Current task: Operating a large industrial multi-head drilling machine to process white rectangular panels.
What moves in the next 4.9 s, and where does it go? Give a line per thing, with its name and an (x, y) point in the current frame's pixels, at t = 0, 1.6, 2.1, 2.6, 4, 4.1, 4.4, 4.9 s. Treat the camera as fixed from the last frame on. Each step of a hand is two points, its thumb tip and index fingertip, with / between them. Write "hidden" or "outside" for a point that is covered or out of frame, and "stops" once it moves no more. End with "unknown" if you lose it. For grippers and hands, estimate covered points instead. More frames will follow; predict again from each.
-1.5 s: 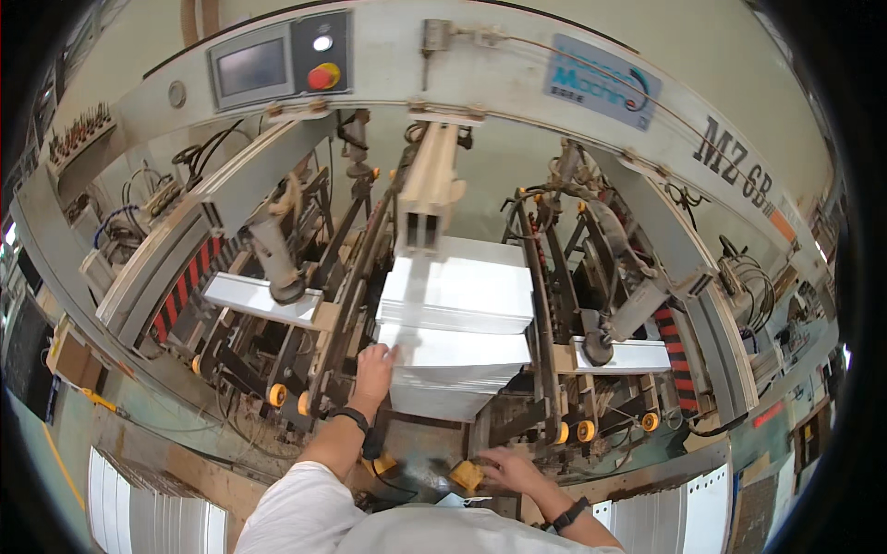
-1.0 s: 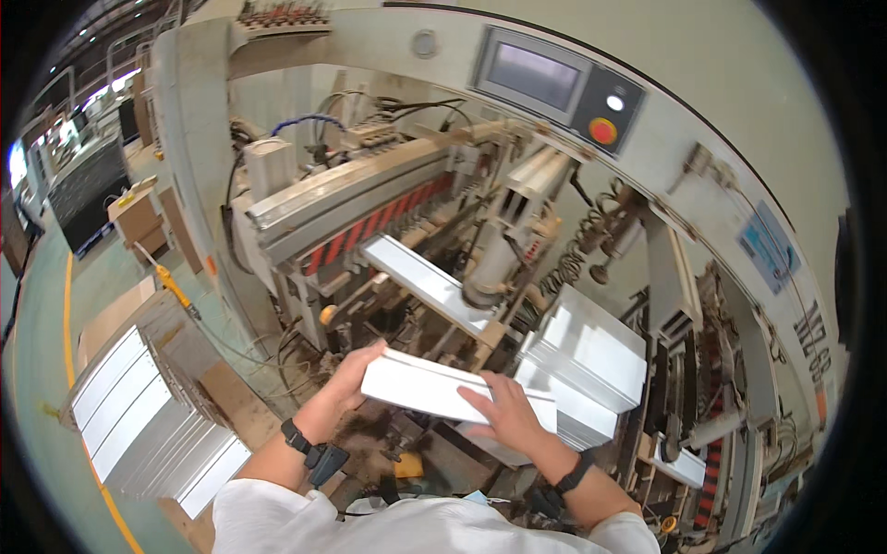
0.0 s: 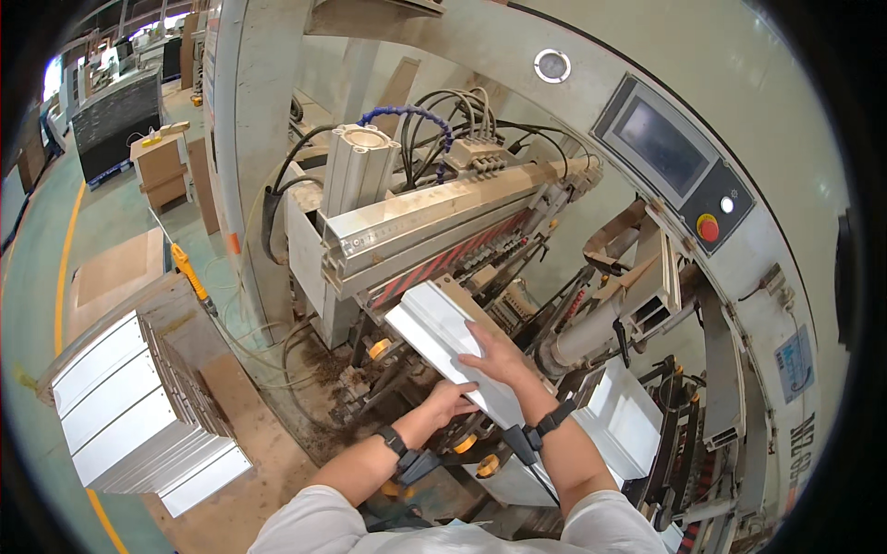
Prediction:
white rectangular panel: (446, 360) (206, 479) stops
white rectangular panel: (666, 533) (666, 533) (666, 533) (666, 533) outside outside outside outside
white rectangular panel: (460, 332) (497, 333) stops
white rectangular panel: (587, 462) (587, 462) (580, 456) (623, 553) (656, 529) (658, 527) stops
left hand: (475, 386)/(473, 379) (245, 479)/(251, 482) (491, 498)/(490, 501) outside/(637, 548) (645, 536)/(665, 512) (646, 536)/(666, 512) (653, 531)/(671, 521) (654, 534)/(661, 524)
right hand: (462, 359)/(469, 321) (522, 483)/(534, 464) (599, 503)/(605, 493) outside outside outside outside outside

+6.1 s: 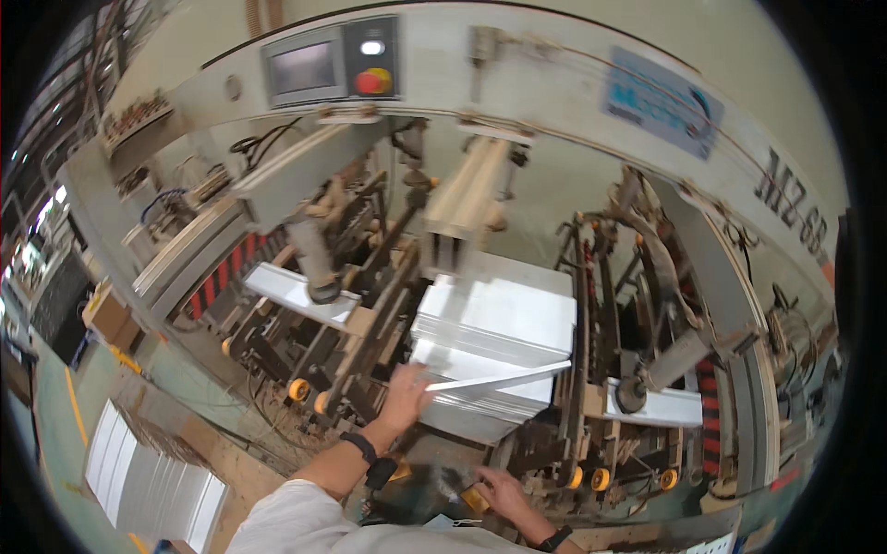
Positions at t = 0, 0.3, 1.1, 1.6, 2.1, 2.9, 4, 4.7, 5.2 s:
white rectangular panel: (301, 296) (301, 296) (284, 334) (274, 358) (224, 510) (206, 510) stops
white rectangular panel: (654, 404) (654, 404) (654, 404) (654, 404) (654, 404) (654, 404) (654, 404) (654, 404) (651, 434)
white rectangular panel: (492, 377) (375, 412) (309, 281) (298, 300) (319, 277) (305, 294) stops
white rectangular panel: hidden (484, 371) (484, 371) (484, 371) (484, 371) (484, 371) (476, 371) (631, 427) (660, 400)
left hand: (434, 395)/(430, 382) (309, 376)/(317, 386) (263, 417)/(274, 416) (299, 371)/(309, 368) (243, 520)/(247, 516) (231, 518)/(237, 519) (493, 459)/(496, 457) (617, 453)/(640, 419) (643, 422)/(660, 383)
right hand: (475, 491)/(478, 470) (391, 440)/(374, 399) (311, 298)/(310, 271) (303, 322)/(300, 289) (327, 292)/(319, 261) (429, 427)/(432, 404) (536, 401)/(536, 387) (678, 504)/(660, 488) (623, 508)/(612, 502)

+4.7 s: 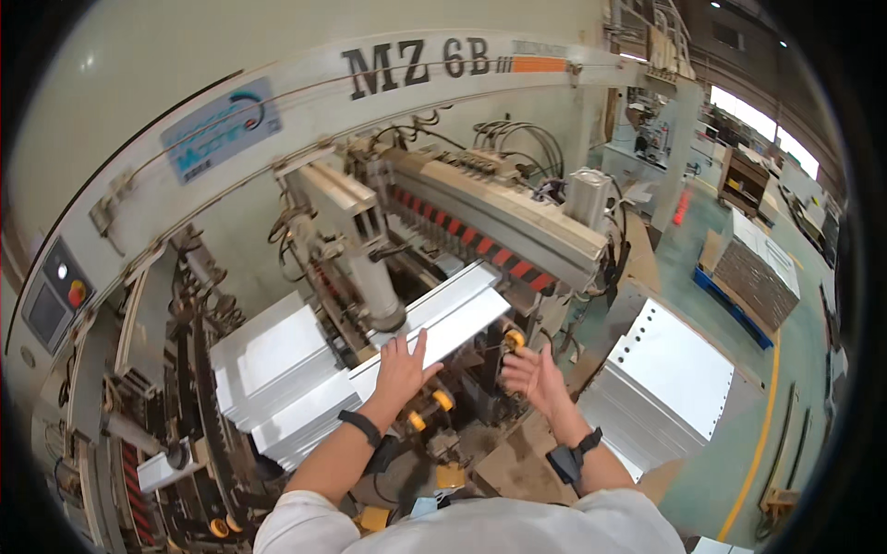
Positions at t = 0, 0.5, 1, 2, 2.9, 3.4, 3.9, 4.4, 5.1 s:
white rectangular panel: (441, 296) (458, 322) (477, 349) (604, 449) hidden hidden hidden hidden hidden
white rectangular panel: (170, 467) (170, 467) (170, 467) (170, 467) (170, 467) (170, 467) hidden hidden outside
white rectangular panel: (430, 343) (452, 294) (453, 296) (451, 296) (439, 306) stops
white rectangular panel: (302, 413) (302, 413) hidden hidden (315, 412) (254, 505) (169, 462) (173, 468) (171, 450)
left hand: (435, 371)/(419, 335) (446, 326)/(429, 290) (449, 331)/(428, 298) (445, 313)/(436, 302) (291, 451)/(274, 434) (214, 519)/(221, 515) outside (197, 503)/(202, 497) outside
right hand: (544, 346)/(514, 353) (510, 391)/(498, 394) (487, 357)/(480, 360) (594, 472)/(590, 455) (487, 480)/(481, 468) (296, 508)/(257, 492) (186, 472)/(169, 459) (182, 474)/(162, 458) (185, 460)/(163, 446)

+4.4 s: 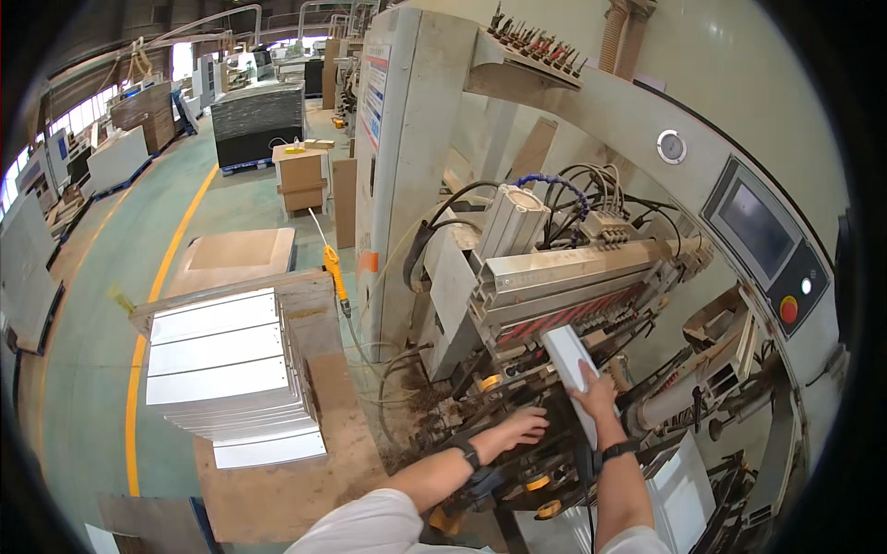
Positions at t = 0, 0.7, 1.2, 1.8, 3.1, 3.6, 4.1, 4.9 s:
white rectangular panel: hidden (370, 490) (269, 450) hidden hidden hidden hidden hidden
white rectangular panel: (578, 381) (587, 366) (594, 371) (590, 385) stops
white rectangular panel: (621, 535) (621, 535) (621, 535) (621, 535) outside hidden hidden hidden
left hand: (546, 420)/(545, 417) (360, 503)/(367, 498) (276, 467)/(278, 466) (298, 474)/(300, 474) outside outside outside outside
right hand: (573, 393)/(587, 363) (578, 387)/(591, 356) (586, 383)/(595, 350) (566, 547)/(585, 540) outside unknown

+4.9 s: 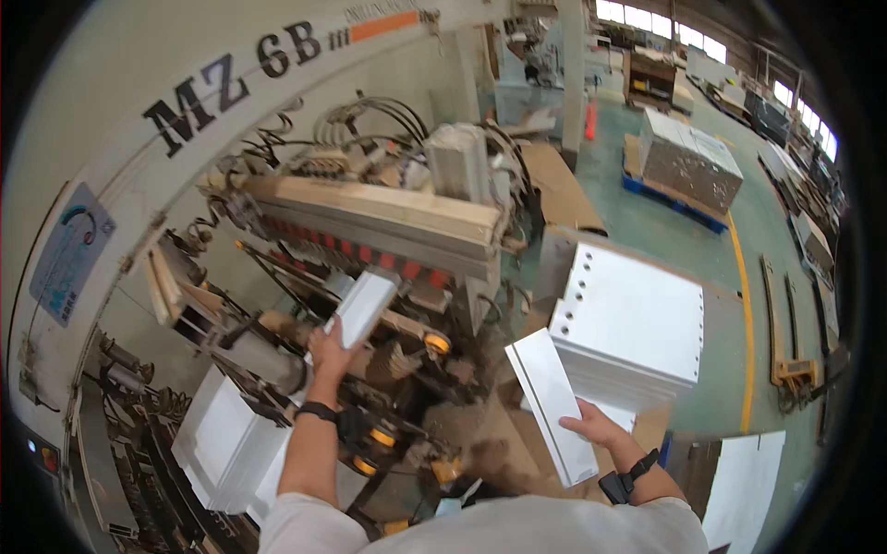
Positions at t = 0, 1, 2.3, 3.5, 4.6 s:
white rectangular panel: (552, 406) (576, 405) hidden hidden hidden
white rectangular panel: (352, 316) (349, 329) (337, 342) stops
left hand: (357, 345)/(333, 315) (358, 351)/(352, 333) (235, 499)/(225, 489) outside outside
right hand: (559, 416)/(554, 403) (553, 424)/(550, 403) (317, 504)/(297, 496) outside outside

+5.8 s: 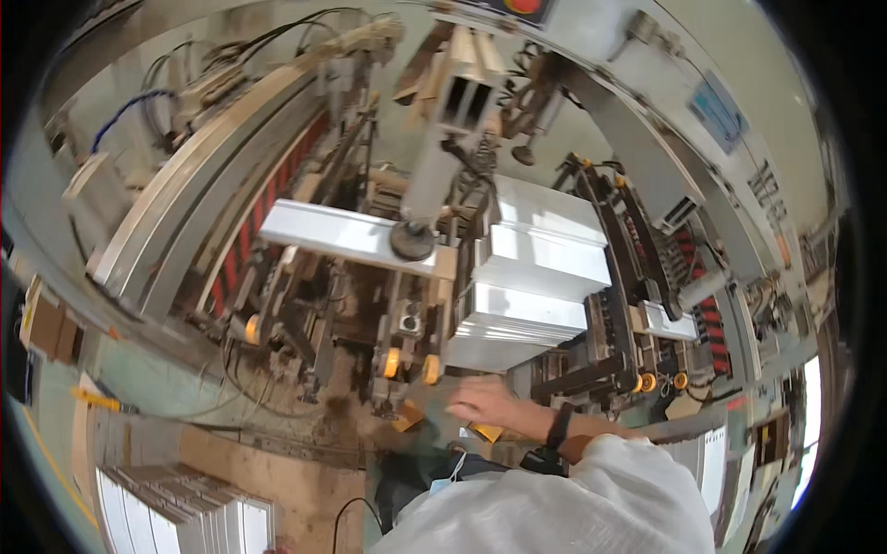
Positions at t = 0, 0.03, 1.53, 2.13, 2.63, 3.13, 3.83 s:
white rectangular panel: (668, 321) (668, 321) (668, 321) (650, 338) (637, 350) (631, 487) (625, 485)
white rectangular panel: (529, 309) (529, 309) (645, 377) (659, 318) (662, 322) (653, 311) (653, 311)
left hand: (270, 538)/(276, 545) (271, 534)/(279, 541) (614, 399)/(639, 366) (646, 333)/(650, 298) (653, 340)/(649, 303) (641, 324)/(648, 297) (652, 323)/(652, 312)
right hand: (447, 404)/(450, 393) (465, 401)/(469, 391) (683, 361)/(667, 361) (653, 435)/(642, 432) (649, 354)/(641, 351) (626, 499)/(628, 490) (615, 483)/(626, 470)

